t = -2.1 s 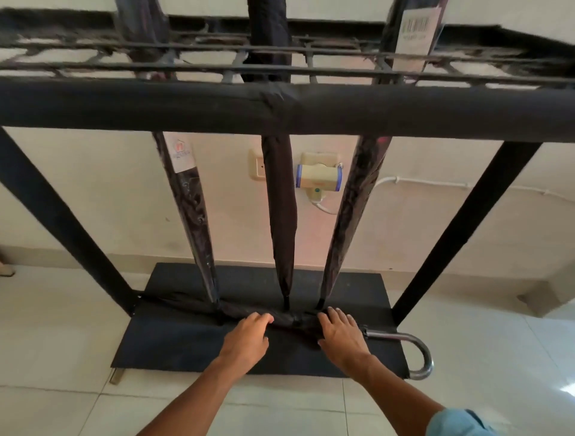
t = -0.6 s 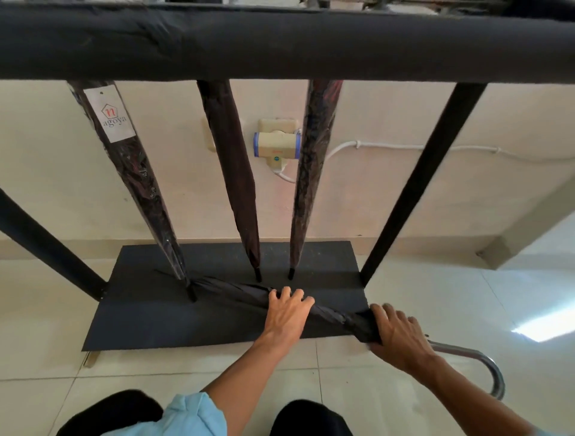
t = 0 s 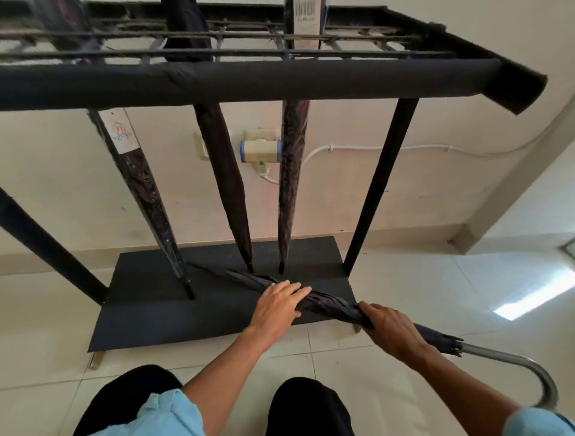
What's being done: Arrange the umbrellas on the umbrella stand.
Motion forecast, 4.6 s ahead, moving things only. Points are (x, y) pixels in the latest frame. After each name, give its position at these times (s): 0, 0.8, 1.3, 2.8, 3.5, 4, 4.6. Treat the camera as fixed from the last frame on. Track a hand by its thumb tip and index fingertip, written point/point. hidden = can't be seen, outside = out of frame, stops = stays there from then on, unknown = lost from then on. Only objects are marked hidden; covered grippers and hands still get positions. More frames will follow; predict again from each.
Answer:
black umbrella with gray hook handle: (341, 309) (390, 329) (300, 332) (245, 305) (178, 334) hidden hidden
plastic-wrapped umbrella with white logo tag: (115, 126) (115, 126) (115, 126) (119, 127) (126, 110) stops
left hand: (299, 311)/(309, 284) (310, 322)/(331, 301) (238, 332)/(230, 319) (177, 252)/(164, 241) (146, 366)/(161, 328) unknown
right hand: (358, 321)/(356, 308) (411, 341)/(408, 328) (317, 331)/(311, 320) (260, 309)/(257, 296) (249, 347)/(244, 307) unknown

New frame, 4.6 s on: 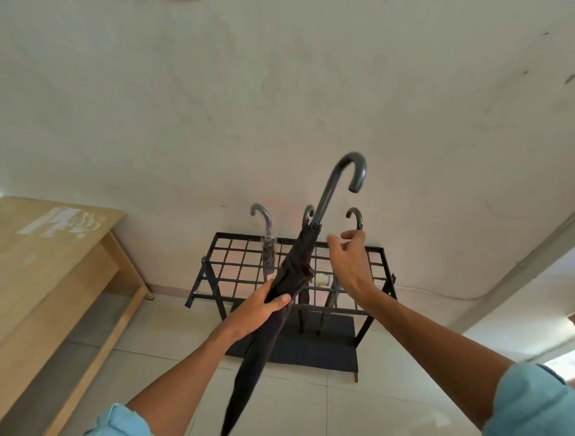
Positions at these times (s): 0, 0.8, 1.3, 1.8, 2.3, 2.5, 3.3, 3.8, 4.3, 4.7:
black umbrella with gray hook handle: (281, 292) (235, 232) (206, 166) (213, 110) (210, 106) (204, 101) (211, 171) (214, 201) (218, 220) (221, 233)
left hand: (292, 296)/(290, 281) (250, 239)/(248, 231) (219, 162)/(213, 161) (222, 103)/(220, 102) (218, 93)/(213, 92) (212, 89)/(209, 86) (223, 170)/(221, 163) (234, 211)/(228, 203) (234, 226)/(233, 222) (234, 242)/(233, 236)
right hand: (332, 235)/(336, 236) (237, 165)/(244, 181) (192, 86)/(211, 101) (201, 36)/(207, 58) (204, 89)/(213, 87) (201, 85)/(208, 81) (208, 150)/(217, 144) (205, 169)/(214, 159) (217, 195)/(218, 189) (224, 219)/(220, 212)

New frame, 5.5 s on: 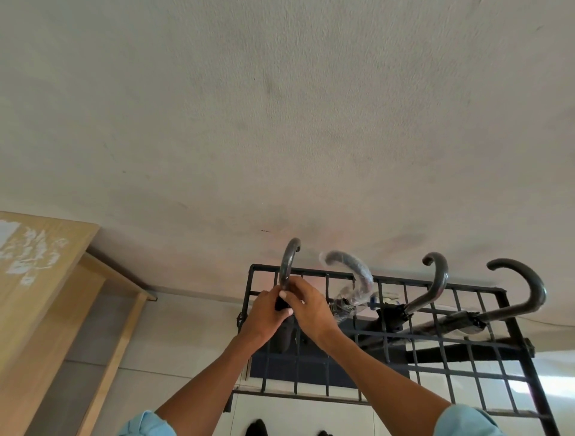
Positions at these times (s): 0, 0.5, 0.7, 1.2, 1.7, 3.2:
left hand: (295, 305)/(291, 296) (294, 306)/(289, 298) (296, 303)/(290, 293) (292, 328)/(290, 323) (360, 308)/(358, 296) (362, 306)/(356, 286)
right hand: (285, 291)/(280, 286) (285, 297)/(280, 292) (284, 294)/(281, 286) (328, 307)/(320, 309) (354, 296)/(353, 280) (352, 294)/(363, 279)

